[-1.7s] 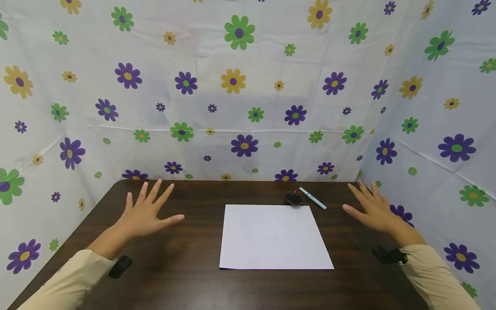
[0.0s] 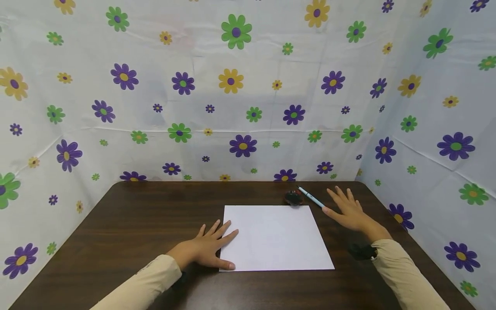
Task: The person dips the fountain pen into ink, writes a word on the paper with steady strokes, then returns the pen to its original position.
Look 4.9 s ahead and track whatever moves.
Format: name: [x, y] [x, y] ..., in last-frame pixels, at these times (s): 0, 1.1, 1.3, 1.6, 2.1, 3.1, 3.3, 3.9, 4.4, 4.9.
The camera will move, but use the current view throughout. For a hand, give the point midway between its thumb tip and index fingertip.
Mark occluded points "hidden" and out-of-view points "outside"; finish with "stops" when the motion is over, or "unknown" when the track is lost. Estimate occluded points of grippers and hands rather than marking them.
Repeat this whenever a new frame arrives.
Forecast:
light blue fountain pen: [312, 198] [309, 195] [309, 195] [309, 195] [309, 196] [308, 189] [308, 188] [313, 192] [310, 188] [316, 184]
right hand: [327, 200] [311, 196] [311, 197] [311, 197] [311, 197] [312, 192] [312, 191] [313, 186] [311, 181] [311, 182]

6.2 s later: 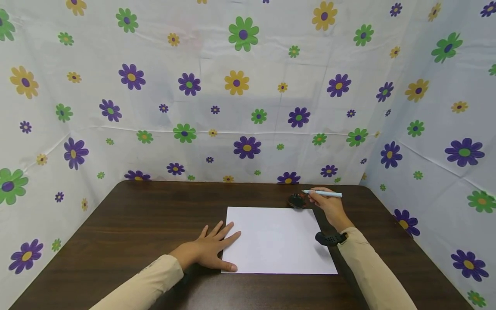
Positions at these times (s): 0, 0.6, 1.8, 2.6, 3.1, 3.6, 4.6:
light blue fountain pen: [323, 193] [314, 197] [313, 196] [313, 196] [312, 197] [314, 199] [286, 215]
right hand: [311, 193] [305, 202] [306, 203] [306, 202] [305, 203] [302, 203] [273, 225]

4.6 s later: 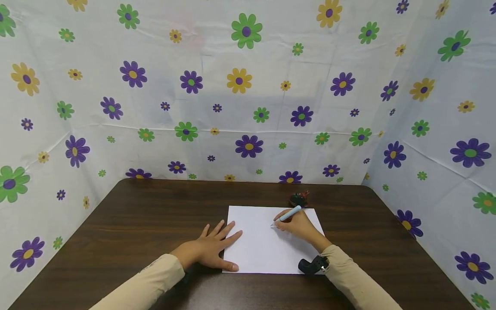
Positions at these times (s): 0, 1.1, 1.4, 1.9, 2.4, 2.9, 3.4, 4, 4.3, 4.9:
light blue fountain pen: [288, 215] [283, 216] [288, 216] [298, 216] [301, 217] [295, 211] [291, 211] [292, 218] [292, 222] [288, 228]
right hand: [275, 224] [273, 227] [278, 227] [289, 226] [293, 226] [285, 220] [281, 219] [282, 225] [282, 230] [277, 237]

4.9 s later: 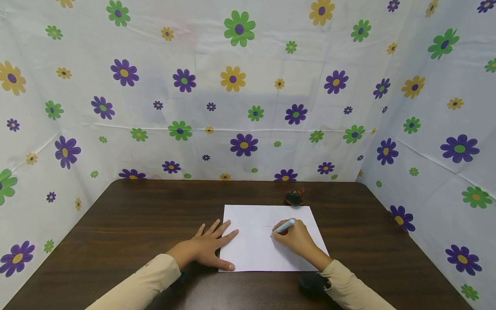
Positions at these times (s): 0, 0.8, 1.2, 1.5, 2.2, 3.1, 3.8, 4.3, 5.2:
light blue fountain pen: [284, 226] [280, 230] [289, 219] [288, 219] [292, 222] [302, 227] [304, 227] [304, 227] [304, 216]
right hand: [273, 235] [269, 238] [278, 228] [278, 227] [283, 231] [292, 238] [295, 240] [295, 240] [291, 220]

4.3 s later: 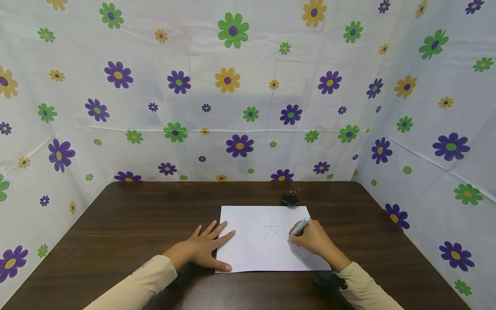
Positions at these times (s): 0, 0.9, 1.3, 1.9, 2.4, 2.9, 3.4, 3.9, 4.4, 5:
light blue fountain pen: [300, 226] [300, 216] [302, 213] [304, 216] [296, 219] [299, 217] [307, 212] [314, 212] [311, 196] [309, 196]
right hand: [292, 239] [287, 220] [288, 217] [293, 214] [297, 207] [301, 208] [308, 206] [314, 211] [315, 200] [314, 198]

